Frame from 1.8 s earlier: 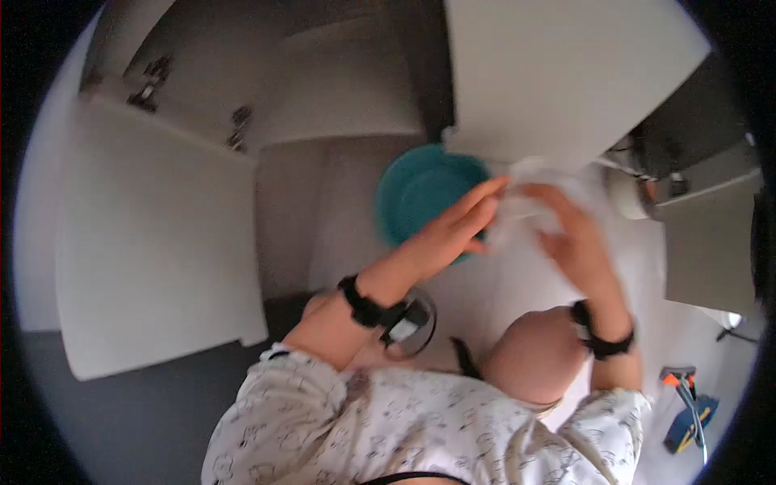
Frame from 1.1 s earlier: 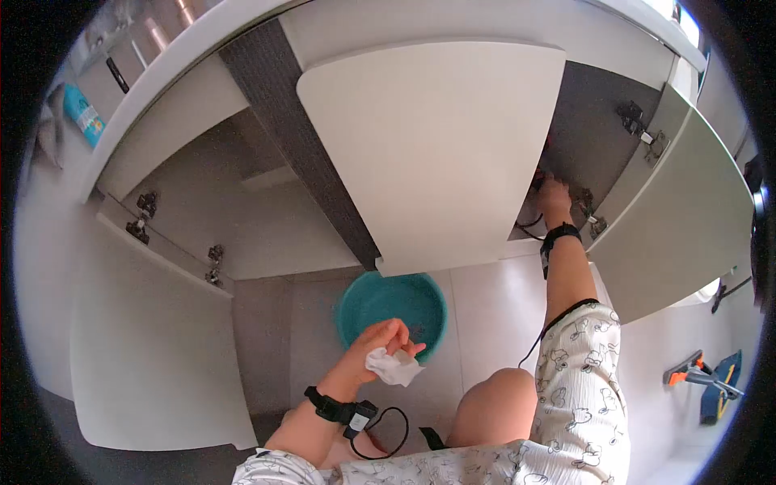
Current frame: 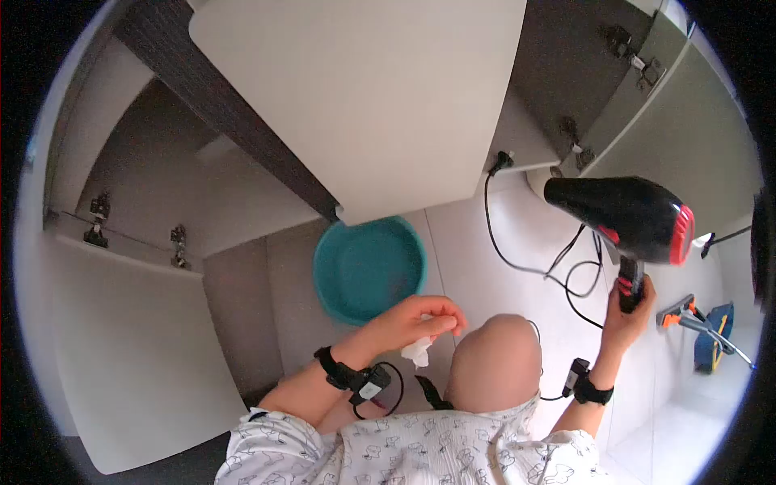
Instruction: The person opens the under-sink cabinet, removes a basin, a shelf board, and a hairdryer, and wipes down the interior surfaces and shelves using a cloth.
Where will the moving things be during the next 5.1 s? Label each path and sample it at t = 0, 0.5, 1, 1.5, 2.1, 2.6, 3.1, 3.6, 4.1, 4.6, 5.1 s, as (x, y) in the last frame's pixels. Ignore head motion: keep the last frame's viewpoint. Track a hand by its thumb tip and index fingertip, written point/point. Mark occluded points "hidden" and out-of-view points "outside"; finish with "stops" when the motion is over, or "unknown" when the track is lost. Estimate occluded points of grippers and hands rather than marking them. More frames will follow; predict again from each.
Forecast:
white cleaning wipe: (418, 350) (374, 376) (254, 344) (292, 322) (278, 330) (300, 344) (279, 326) (285, 335) (302, 377) (285, 322) (306, 356)
black and red hairdryer: (628, 221) (299, 282) (323, 306) (394, 351) (371, 336) (315, 258) (372, 294) (375, 319) (349, 292) (387, 356) (331, 276)
left hand: (456, 324)/(462, 326) (379, 334)/(381, 295) (303, 334)/(289, 326) (337, 352)/(338, 337) (320, 339)/(317, 335) (304, 318)/(296, 305) (336, 349)/(326, 329) (335, 358)/(328, 345) (324, 368)/(317, 332) (332, 365)/(325, 350) (318, 340)/(303, 322)
right hand: (620, 286)/(643, 274) (422, 355)/(427, 311) (389, 402)/(391, 391) (385, 306)/(395, 295) (359, 346)/(358, 334) (387, 386)/(394, 380) (417, 318)/(416, 314) (377, 350)/(374, 338) (427, 305)/(415, 282) (338, 297)/(343, 270) (381, 380)/(380, 366)

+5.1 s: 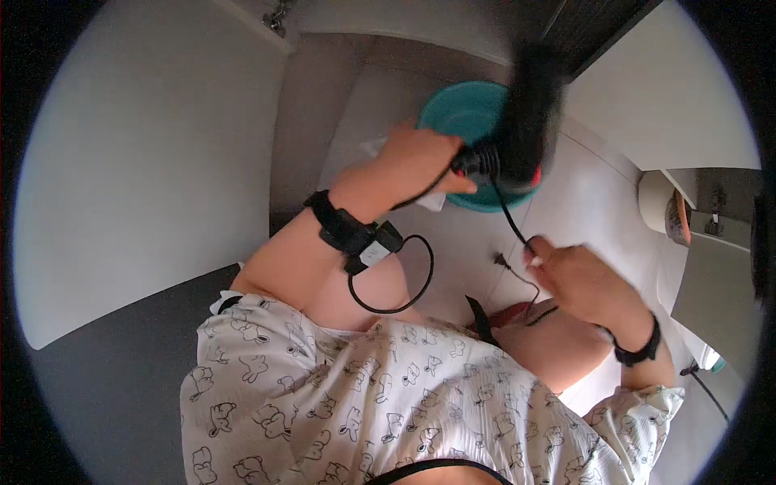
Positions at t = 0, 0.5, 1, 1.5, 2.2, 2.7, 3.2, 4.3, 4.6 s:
white cleaning wipe: (430, 200) (419, 243) (407, 197) (413, 167) (429, 243) (378, 149) (434, 238) (496, 201) (482, 216)
black and red hairdryer: (524, 133) (526, 234) (519, 120) (535, 214) (565, 239) (527, 135) (572, 230) (493, 160) (494, 178)
left hand: (462, 190)/(448, 159) (447, 251)/(445, 226) (459, 193)/(446, 164) (470, 232)/(458, 205) (461, 268)/(465, 232) (471, 189)/(444, 161) (471, 257)/(476, 218) (516, 180)/(519, 189) (504, 204)/(495, 198)
right hand: (534, 275)/(538, 259) (575, 210)/(583, 180) (549, 195)/(545, 194) (564, 232)/(573, 215) (588, 172)/(589, 162) (529, 271)/(533, 257) (614, 159)/(612, 155) (533, 180)/(517, 175) (509, 209)/(502, 204)

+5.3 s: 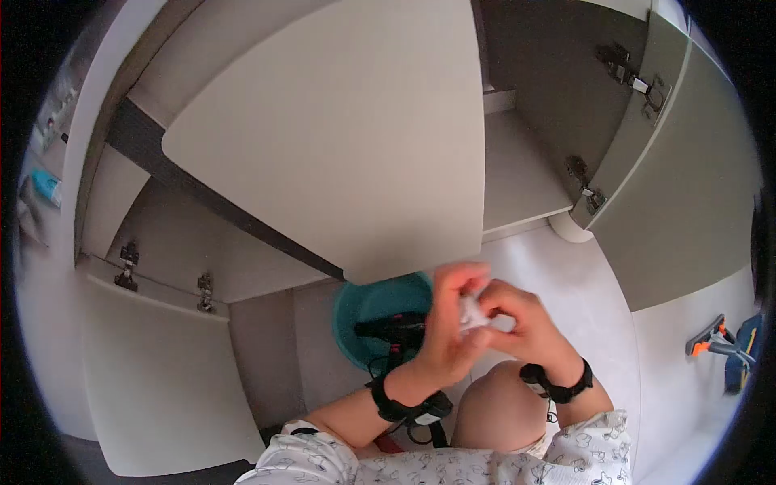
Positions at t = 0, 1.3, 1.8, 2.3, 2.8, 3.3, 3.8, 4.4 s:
white cleaning wipe: (475, 313) hidden hidden hidden hidden (540, 175) (537, 180) (523, 209)
right hand: (479, 325)/(486, 309) (462, 128)/(461, 123) (435, 138)/(430, 136) (490, 131)/(491, 126) (455, 183)/(456, 164) (548, 190)/(544, 175) (537, 209)/(529, 188) (520, 222)/(504, 202)

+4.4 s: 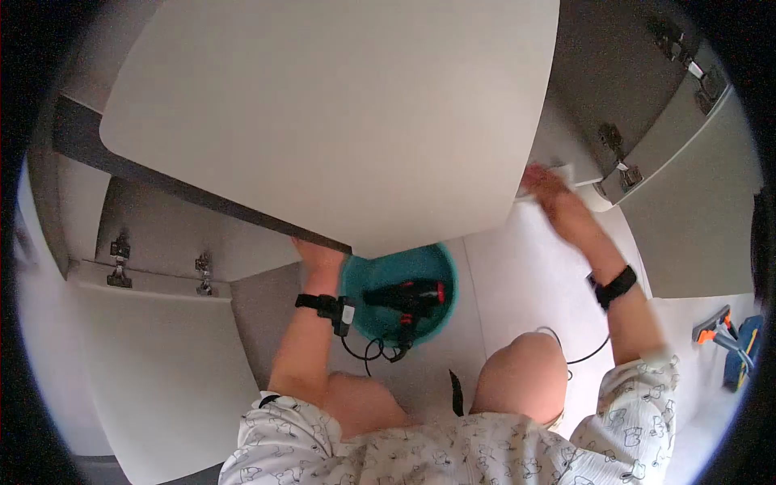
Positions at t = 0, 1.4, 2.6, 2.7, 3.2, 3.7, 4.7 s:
white cleaning wipe: (552, 178) (542, 108) hidden hidden hidden hidden (562, 149)
left hand: (346, 216)/(322, 194) (347, 215)/(325, 196) (350, 233)/(333, 216) (345, 237)/(332, 222) (350, 221)/(331, 200) (345, 214)/(320, 197) (344, 216)/(325, 198)
right hand: (547, 192)/(531, 169) (519, 125)/(514, 107) (512, 73)/(510, 73) (499, 82)/(498, 73) (495, 91)/(490, 79) (525, 142)/(514, 126) (581, 154)/(579, 140)

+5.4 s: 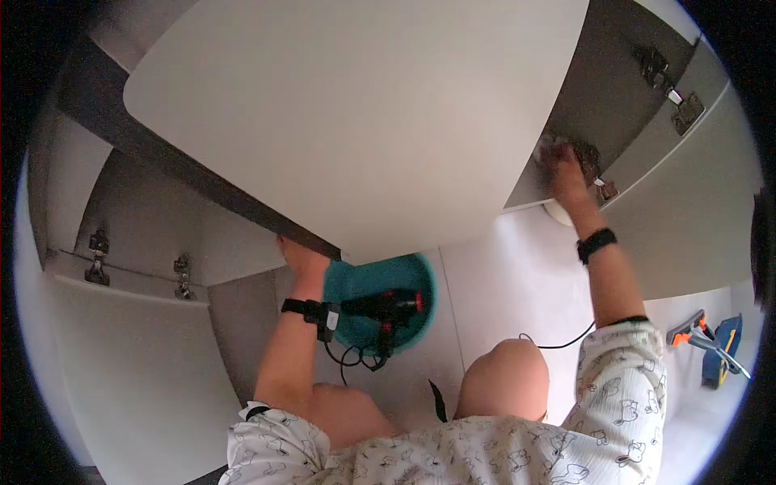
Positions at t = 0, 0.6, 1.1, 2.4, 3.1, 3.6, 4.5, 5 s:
white cleaning wipe: (547, 149) (541, 134) (535, 120) hidden (580, 165) hidden hidden (579, 166)
left hand: (330, 222)/(308, 201) (332, 222)/(310, 200) (334, 215)/(313, 198) (326, 222)/(302, 203) (315, 230)/(292, 212) (312, 225)/(289, 213) (311, 228)/(289, 209) (315, 221)/(300, 206)
right hand: (540, 170)/(536, 164) (521, 175)/(512, 164) (519, 143)/(514, 131) (534, 157)/(538, 152) (586, 159)/(587, 154) (585, 157)/(585, 147) (580, 163)/(578, 149) (580, 192)/(571, 172)

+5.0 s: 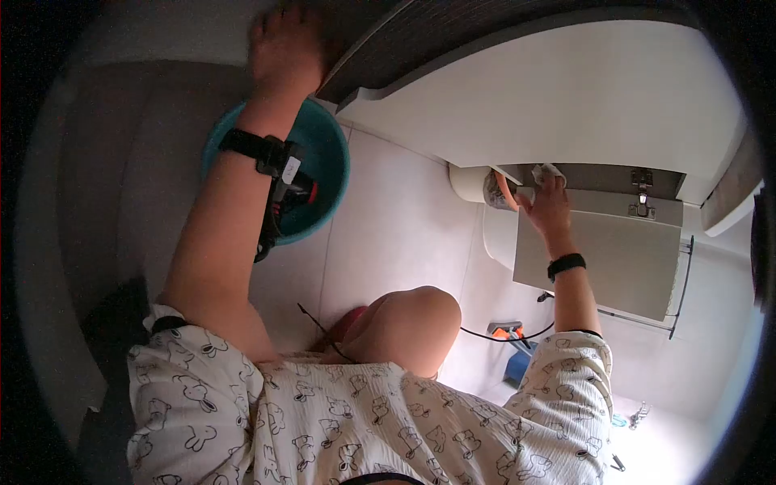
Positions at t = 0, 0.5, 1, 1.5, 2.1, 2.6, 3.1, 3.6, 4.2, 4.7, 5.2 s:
white cleaning wipe: (548, 175) (541, 182) (533, 196) (558, 192) (537, 196) (538, 196) (534, 199) (536, 199) (545, 187) (527, 220) (546, 194)
left hand: (318, 40)/(316, 13) (313, 31)/(302, 1) (318, 34)/(302, 2) (317, 35)/(303, 6) (315, 37)/(308, 3) (317, 33)/(306, 6) (323, 33)/(307, 9) (323, 33)/(307, 7) (332, 30)/(314, 4) (319, 28)/(310, 5) (313, 38)/(311, 9)
right hand: (537, 189)/(539, 173) (541, 186)/(551, 170) (542, 205)/(544, 188) (562, 204)/(563, 189) (540, 201)/(540, 188) (542, 209)/(544, 193) (541, 199)/(540, 183) (545, 202)/(545, 188) (554, 188)/(549, 181) (523, 225)/(520, 207) (544, 202)/(543, 191)

